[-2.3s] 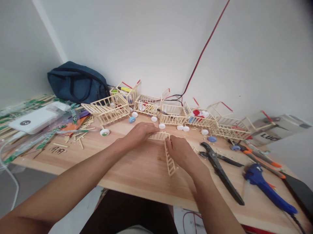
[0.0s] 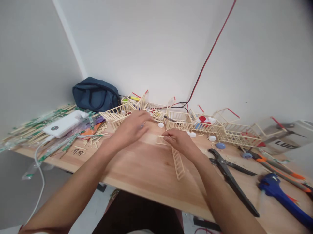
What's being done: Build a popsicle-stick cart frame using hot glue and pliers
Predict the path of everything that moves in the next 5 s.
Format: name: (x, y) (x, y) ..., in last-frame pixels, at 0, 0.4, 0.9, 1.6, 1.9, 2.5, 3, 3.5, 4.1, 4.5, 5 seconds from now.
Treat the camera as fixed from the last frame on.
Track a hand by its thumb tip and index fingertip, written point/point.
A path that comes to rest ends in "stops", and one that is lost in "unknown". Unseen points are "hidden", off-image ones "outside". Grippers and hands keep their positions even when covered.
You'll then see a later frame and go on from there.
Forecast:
ladder-like wooden stick side panel: (111, 116) (111, 116) (105, 108) (102, 105) (135, 149) (148, 144) (146, 142) (139, 143) (147, 150) (148, 150) (151, 150)
left hand: (150, 126)/(154, 122) (102, 115)/(106, 114) (95, 106)/(98, 102) (93, 99)/(90, 82) (140, 133)/(141, 128) (154, 136)/(156, 137) (151, 131)/(157, 133) (151, 138)/(152, 134) (158, 140)/(159, 142) (155, 138)/(158, 139) (160, 140)/(163, 141)

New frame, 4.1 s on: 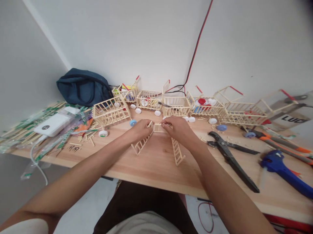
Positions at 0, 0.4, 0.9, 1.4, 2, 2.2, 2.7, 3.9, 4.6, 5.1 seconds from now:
ladder-like wooden stick side panel: (142, 140) (143, 139) (147, 139) (148, 138) (147, 138) (149, 137) (151, 137) (150, 134) stops
left hand: (153, 129)/(155, 131) (150, 127)/(154, 127) (156, 128)/(159, 129) (157, 128)/(160, 126) (160, 127)/(160, 130) (160, 127)/(161, 130) (162, 126)/(163, 130) (159, 126)/(164, 128) stops
right hand: (164, 125)/(161, 127) (165, 124)/(162, 127) (167, 124)/(165, 127) (169, 124)/(167, 127) (169, 124)/(167, 127) (170, 124)/(168, 127) (172, 124)/(172, 128) (175, 124)/(176, 130) (175, 123)/(178, 129) (175, 123)/(179, 129)

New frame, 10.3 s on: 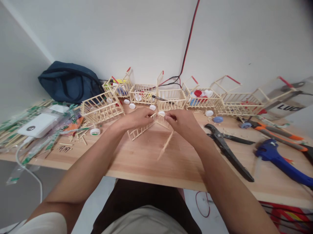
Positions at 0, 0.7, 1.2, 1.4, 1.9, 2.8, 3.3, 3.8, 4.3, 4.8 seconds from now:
L-shaped wooden stick cart frame: (169, 138) (168, 138) (168, 138) (169, 138) (169, 138) (163, 131) (162, 119) (161, 115) stops
ladder-like wooden stick side panel: hidden (141, 130) (141, 130) (141, 130) (141, 130) (133, 88) (127, 84) stops
right hand: (167, 117)/(172, 124) (167, 118)/(172, 124) (166, 118)/(170, 124) (167, 118)/(170, 124) (167, 118)/(171, 124) (167, 111)/(165, 107) (171, 110)/(170, 109) (170, 111)/(167, 110) stops

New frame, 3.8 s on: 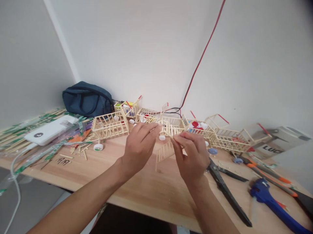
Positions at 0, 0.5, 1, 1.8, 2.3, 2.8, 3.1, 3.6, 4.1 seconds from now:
L-shaped wooden stick cart frame: (167, 143) (166, 144) (165, 144) (182, 150) (188, 144) (174, 147) (167, 167) (157, 171) (151, 168)
ladder-like wooden stick side panel: (153, 122) (152, 121) (152, 121) (125, 142) (132, 156) (128, 150) stops
left hand: (155, 135)/(164, 129) (153, 134)/(163, 129) (154, 134)/(163, 128) (146, 138)/(153, 135) (147, 158)/(152, 158) (149, 143)/(153, 142) (168, 136)/(169, 135) (174, 146)/(173, 144) (174, 151)/(173, 149)
right hand: (175, 140)/(173, 139) (175, 140)/(171, 139) (174, 141)/(171, 139) (188, 129)/(187, 131) (191, 128)/(187, 131) (187, 132)/(185, 135) (181, 146)/(179, 149) (180, 159)/(178, 163) (249, 179)/(243, 176)

